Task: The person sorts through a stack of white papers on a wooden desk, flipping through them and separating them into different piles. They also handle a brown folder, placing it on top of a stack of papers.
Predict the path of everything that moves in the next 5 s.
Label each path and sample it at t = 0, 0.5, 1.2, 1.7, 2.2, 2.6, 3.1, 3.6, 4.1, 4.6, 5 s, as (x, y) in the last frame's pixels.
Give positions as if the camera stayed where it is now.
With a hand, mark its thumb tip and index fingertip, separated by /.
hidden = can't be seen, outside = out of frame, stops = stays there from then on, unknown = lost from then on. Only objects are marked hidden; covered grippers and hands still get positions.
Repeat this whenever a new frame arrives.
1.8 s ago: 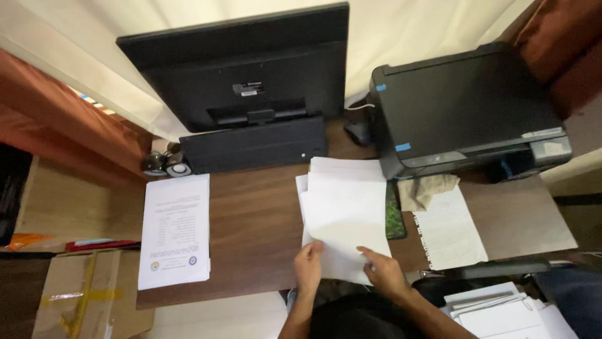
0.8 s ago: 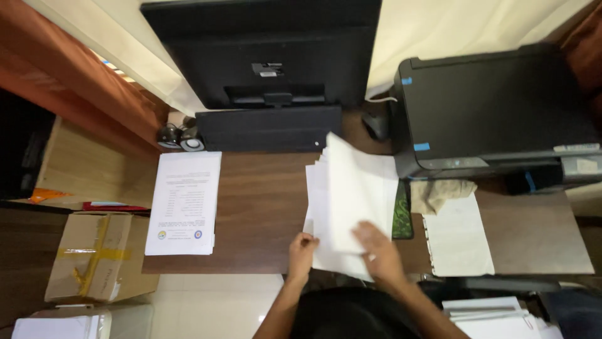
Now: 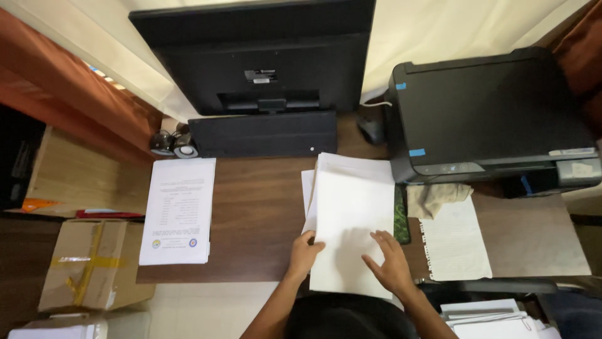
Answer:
bunch of white sheets: (353, 235) (343, 223) (342, 226) (343, 238) (333, 243) (305, 236) (255, 228) (243, 221) (186, 212) stops
left hand: (324, 244)/(323, 238) (311, 224)/(309, 223) (305, 260)/(300, 263) (293, 250)/(310, 257) (302, 255)/(303, 243) (273, 253)/(273, 242) (228, 241)/(222, 228) (208, 232)/(200, 216) (161, 211)/(151, 195) (163, 208)/(149, 197) (157, 216)/(140, 207)
right hand: (363, 258)/(371, 235) (377, 245)/(371, 229) (391, 243)/(387, 219) (348, 289)/(334, 274) (347, 269)/(353, 245) (338, 227)/(337, 215) (281, 232)/(281, 224) (268, 220)/(272, 207) (204, 199)/(210, 183) (193, 211)/(212, 192) (211, 213)/(224, 199)

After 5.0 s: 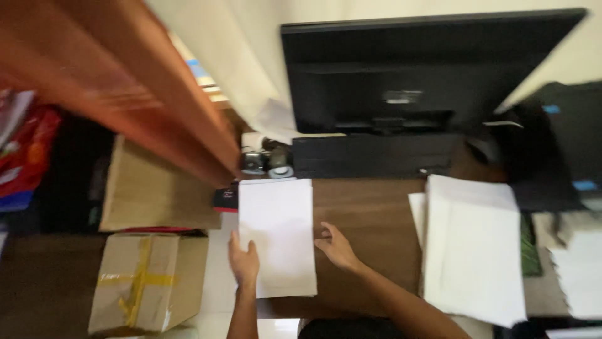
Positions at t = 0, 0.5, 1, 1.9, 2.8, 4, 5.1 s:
creased white sheet: (478, 259) (478, 259) (478, 259) (534, 260) (269, 236) (275, 235) (275, 235)
bunch of white letterhead sheets: hidden hidden hidden hidden (481, 268) (480, 250) (498, 269)
left hand: (251, 241)/(233, 231) (405, 277)/(398, 263) (444, 279)/(426, 256) (524, 314)/(534, 313) (274, 263)/(270, 247) (424, 260)/(405, 246) (425, 294)/(420, 291)
right hand: (318, 241)/(325, 223) (438, 286)/(440, 271) (503, 293)/(507, 266) (561, 257)/(505, 241) (334, 277)/(324, 266) (508, 264)/(524, 253) (463, 333)/(451, 284)

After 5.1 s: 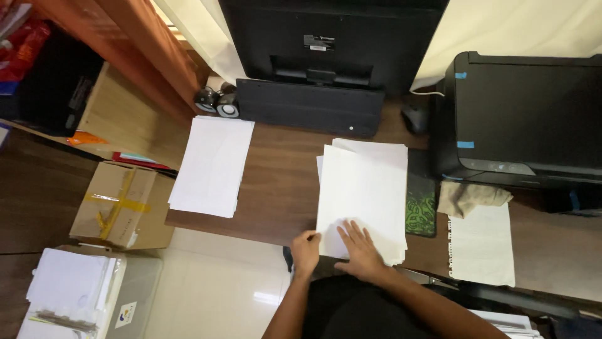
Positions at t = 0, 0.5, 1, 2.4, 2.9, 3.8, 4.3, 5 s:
bunch of white letterhead sheets: (359, 205) (349, 180) (428, 166) (370, 195) (406, 154) (391, 159) (362, 183) (415, 183)
left hand: (318, 232)/(316, 230) (337, 229)/(317, 214) (309, 210)/(307, 205) (333, 221)/(339, 216) (331, 231)/(300, 213) (309, 213)/(302, 209) (330, 198)/(335, 203) (324, 205)/(309, 184)
right hand: (337, 265)/(338, 225) (393, 214)/(393, 207) (451, 220)/(462, 217) (365, 246)/(353, 220) (435, 177)/(440, 172) (410, 204)/(414, 200) (345, 232)/(352, 208) (418, 237)/(429, 231)

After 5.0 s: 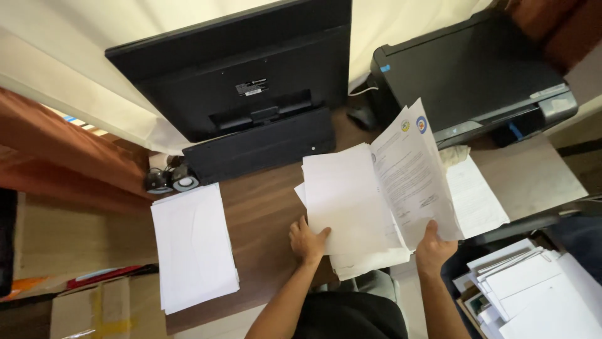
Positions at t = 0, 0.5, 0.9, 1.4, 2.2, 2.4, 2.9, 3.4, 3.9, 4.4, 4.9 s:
bunch of white letterhead sheets: (414, 177) (406, 164) (401, 151) (359, 214) (355, 218) (348, 209) (351, 221) (339, 210) (295, 230) (284, 245) (250, 234)
left hand: (328, 230)/(304, 217) (339, 227)/(309, 211) (338, 228)/(310, 214) (337, 241)/(331, 238) (339, 236)/(340, 239) (327, 242)/(330, 240) (319, 235)/(314, 226) (287, 229)/(289, 219) (267, 250)/(261, 240) (259, 277)/(247, 268) (218, 273)/(199, 266)
right hand: (432, 221)/(439, 211) (437, 200)/(441, 196) (439, 183)/(440, 178) (397, 204)/(393, 179) (367, 236)/(357, 227) (382, 214)/(374, 203) (354, 290)/(364, 285) (366, 209)/(361, 203) (322, 228)/(320, 226) (308, 241)/(303, 233) (279, 228)/(272, 217)

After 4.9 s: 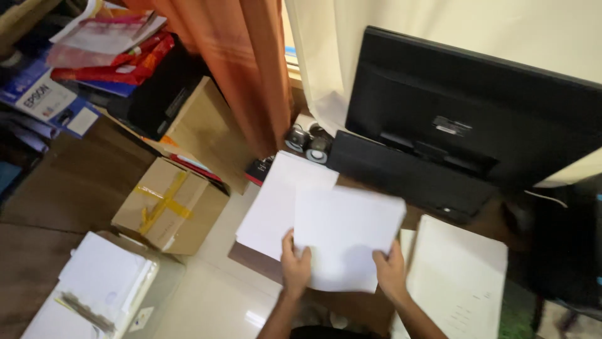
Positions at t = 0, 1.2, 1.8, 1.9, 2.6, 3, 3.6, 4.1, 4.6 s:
bunch of white letterhead sheets: (346, 237) (287, 211) (288, 203) stops
white sheet with a few handwritten notes: (456, 282) (456, 282) (456, 282) (470, 301) (502, 308) (501, 311) outside outside (495, 272)
printed letter with round seals: hidden hidden hidden hidden outside outside (443, 287) (468, 305) (418, 254)
left hand: (307, 246)/(297, 229) (312, 232)/(314, 223) (404, 311)/(397, 283) (395, 299)/(391, 288) (414, 294)/(411, 284) (431, 320)/(413, 301) (388, 286)/(386, 278) (388, 247)/(396, 256) (365, 268)/(383, 267)
right hand: (373, 253)/(374, 239) (357, 271)/(363, 262) outside/(452, 334) outside/(479, 331) outside/(492, 331) outside outside outside (472, 321)/(469, 305)

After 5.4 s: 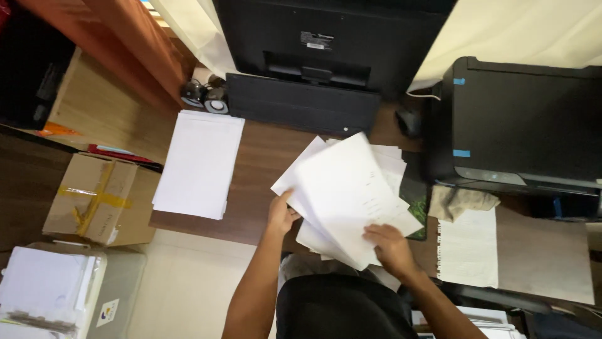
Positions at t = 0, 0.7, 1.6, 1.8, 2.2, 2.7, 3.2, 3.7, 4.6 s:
white sheet with a few handwritten notes: (356, 200) (381, 220) (361, 214) (338, 193) (236, 189) (192, 176) (194, 164) stops
printed letter with round seals: (299, 184) (368, 229) hidden hidden hidden hidden hidden hidden hidden
white sheet covered in handwriting: (373, 193) (373, 193) (373, 193) (373, 193) (373, 193) (373, 193) (373, 193) (338, 196) (377, 242)
left hand: (294, 192)/(295, 190) (353, 215)/(354, 209) (328, 210)/(327, 200) (301, 196)/(300, 190) (208, 193)/(202, 185) (170, 173)/(159, 163) (271, 206)/(272, 200) (298, 225)/(299, 224) (359, 260)/(368, 258)
right hand: (381, 241)/(366, 234) (408, 228)/(404, 207) (386, 209)/(388, 203) (367, 196)/(365, 188) (268, 190)/(269, 187) (222, 176)/(232, 162) (285, 224)/(289, 218) (327, 258)/(339, 235) (416, 222)/(423, 212)

